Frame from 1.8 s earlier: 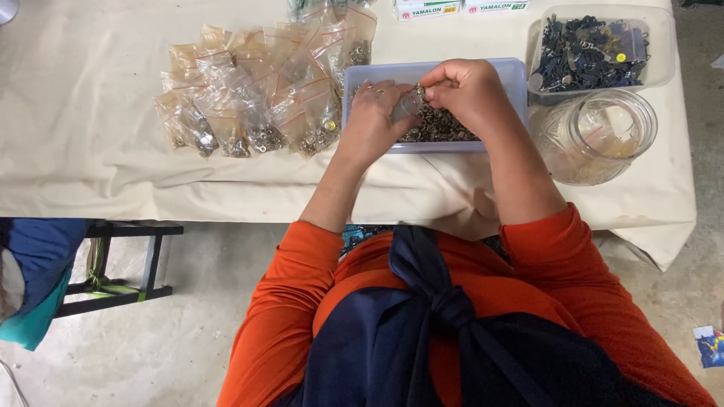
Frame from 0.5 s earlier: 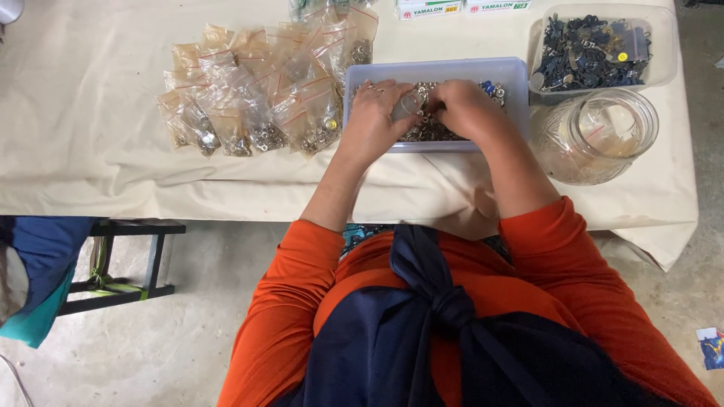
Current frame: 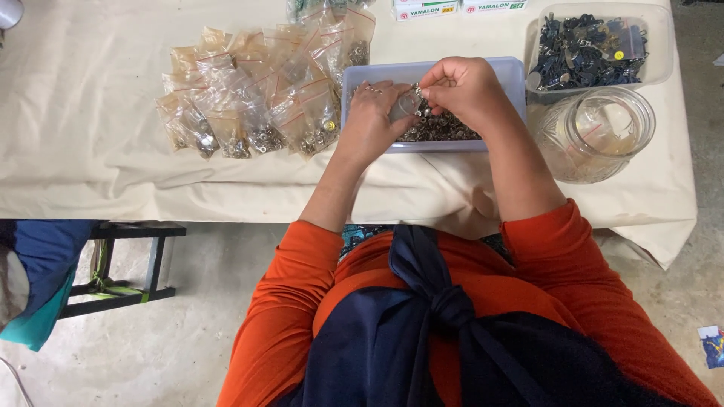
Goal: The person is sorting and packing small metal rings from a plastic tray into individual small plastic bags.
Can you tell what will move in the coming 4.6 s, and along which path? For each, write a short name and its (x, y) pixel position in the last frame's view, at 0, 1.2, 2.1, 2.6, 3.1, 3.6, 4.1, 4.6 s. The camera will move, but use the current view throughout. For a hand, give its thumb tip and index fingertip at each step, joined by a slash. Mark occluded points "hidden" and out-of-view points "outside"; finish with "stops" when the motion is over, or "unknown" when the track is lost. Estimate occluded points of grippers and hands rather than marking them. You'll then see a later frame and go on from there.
right hand: (424, 89)/(423, 89) (439, 123)/(436, 108) (436, 82)/(436, 79) (420, 91)/(419, 90) (419, 93)/(413, 90) (427, 88)/(407, 73) (441, 88)/(409, 70) (433, 92)/(401, 71)

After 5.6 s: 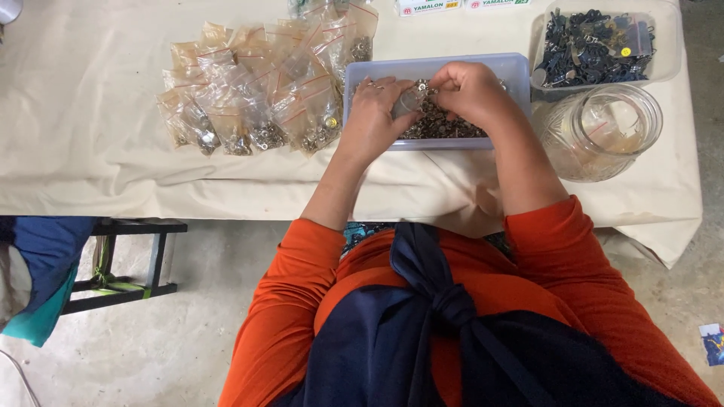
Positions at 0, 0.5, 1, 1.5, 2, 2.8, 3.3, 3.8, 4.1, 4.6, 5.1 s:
handful of small metal rings: hidden hidden hidden hidden hidden hidden hidden hidden (443, 87) (448, 83) (430, 91)
right hand: (434, 97)/(430, 90) (447, 80)/(439, 66) (422, 90)/(419, 88) (442, 83)/(426, 71) (438, 78)/(422, 69) (431, 82)/(425, 67) (441, 79)/(423, 70) (436, 114)/(427, 114) (445, 82)/(440, 77) (446, 75)/(442, 62) (426, 81)/(420, 73)

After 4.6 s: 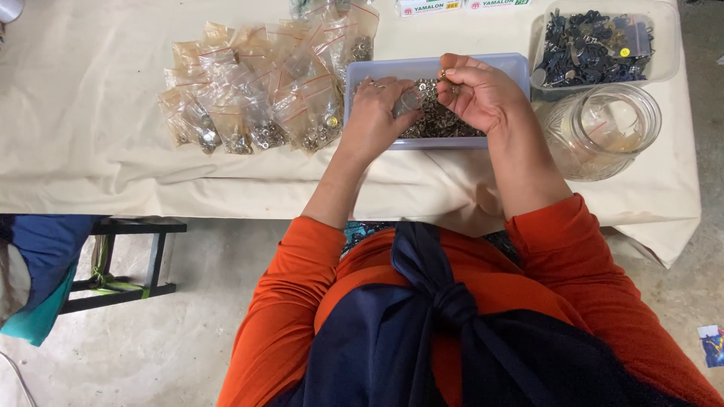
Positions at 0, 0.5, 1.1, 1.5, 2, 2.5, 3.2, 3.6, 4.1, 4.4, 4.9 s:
handful of small metal rings: (448, 81) (430, 90) (445, 73) (424, 88) hidden hidden hidden hidden hidden hidden hidden
right hand: (446, 74)/(442, 61) (426, 80)/(420, 72) (447, 85)/(435, 58) (429, 89)/(410, 72) (429, 87)/(407, 67) (431, 89)/(408, 68) (431, 121)/(411, 101) (433, 124)/(426, 117) (447, 77)/(443, 79) (449, 83)/(441, 77) (441, 77)/(430, 74)

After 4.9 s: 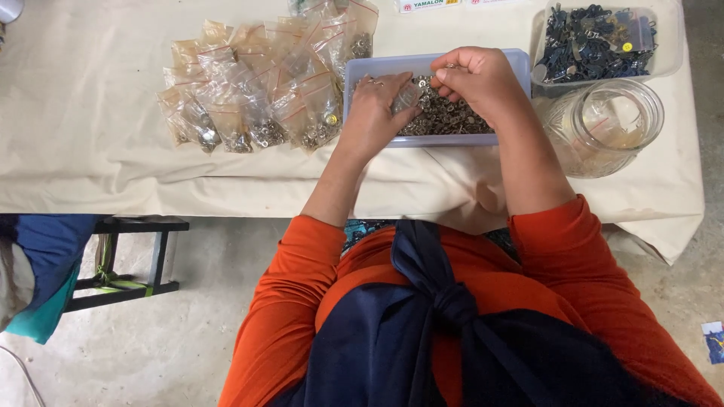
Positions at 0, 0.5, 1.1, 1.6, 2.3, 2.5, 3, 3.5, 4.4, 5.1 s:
left hand: (419, 111)/(411, 73) (420, 111)/(410, 74) (418, 110)/(411, 73) (418, 111)/(411, 75) (417, 111)/(416, 78) (416, 110)/(413, 81) (419, 112)/(410, 75) (419, 111)/(411, 74) (418, 110)/(412, 75) (418, 112)/(402, 116)
right hand: (441, 73)/(430, 71) (427, 76)/(419, 70) (442, 121)/(442, 106) (433, 78)/(432, 74) (413, 75)/(415, 72) (408, 80)/(407, 78) (435, 89)/(442, 94) (443, 86)/(444, 94) (440, 99)/(415, 97) (421, 78)/(412, 58)

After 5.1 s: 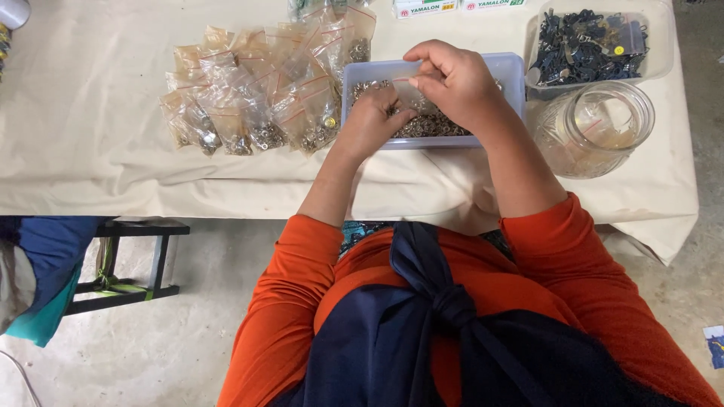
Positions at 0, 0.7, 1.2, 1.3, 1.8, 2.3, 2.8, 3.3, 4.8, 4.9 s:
small clear zip bag: (408, 94) (421, 92) (414, 99) (381, 80) (325, 63) hidden hidden hidden hidden hidden
left hand: (414, 114)/(398, 118) (416, 108)/(411, 72) (401, 95)/(408, 86) (379, 77)/(383, 59) (329, 55)/(325, 71) (352, 79)/(336, 51) (399, 135)/(401, 110) (397, 139)/(397, 114) (417, 136)/(421, 120) (424, 135)/(427, 109)
right hand: (416, 80)/(407, 60) (433, 82)/(430, 86) (433, 108)/(429, 87) (447, 113)/(444, 92) (464, 140)/(459, 119) (599, 125)/(597, 139) (590, 131)/(598, 149) (597, 170)/(581, 157) (470, 99)/(476, 102) (471, 107)/(477, 107)

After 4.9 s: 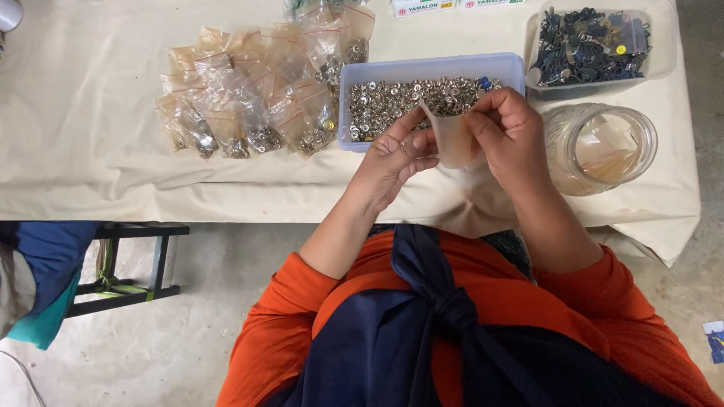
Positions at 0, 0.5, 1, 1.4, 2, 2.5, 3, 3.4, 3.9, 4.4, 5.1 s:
small clear zip bag: (451, 138) (430, 147) (397, 138) (414, 135) (425, 135) (416, 138) (416, 169) (414, 179) (375, 96) (398, 98) (402, 99)
small clear zip bag: (458, 138) (472, 140) (536, 132) (590, 125) hidden hidden hidden hidden hidden hidden hidden
left hand: (423, 140)/(426, 113) (430, 155)/(438, 140) (400, 140)/(373, 159) (409, 144)/(410, 143) (416, 141)/(424, 134) (423, 140)/(412, 138) (425, 177)/(439, 155) (424, 202)/(442, 166) (387, 87)/(377, 55) (414, 106)/(403, 73) (412, 112)/(407, 79)
right hand: (471, 111)/(477, 111) (487, 110)/(492, 105) unknown

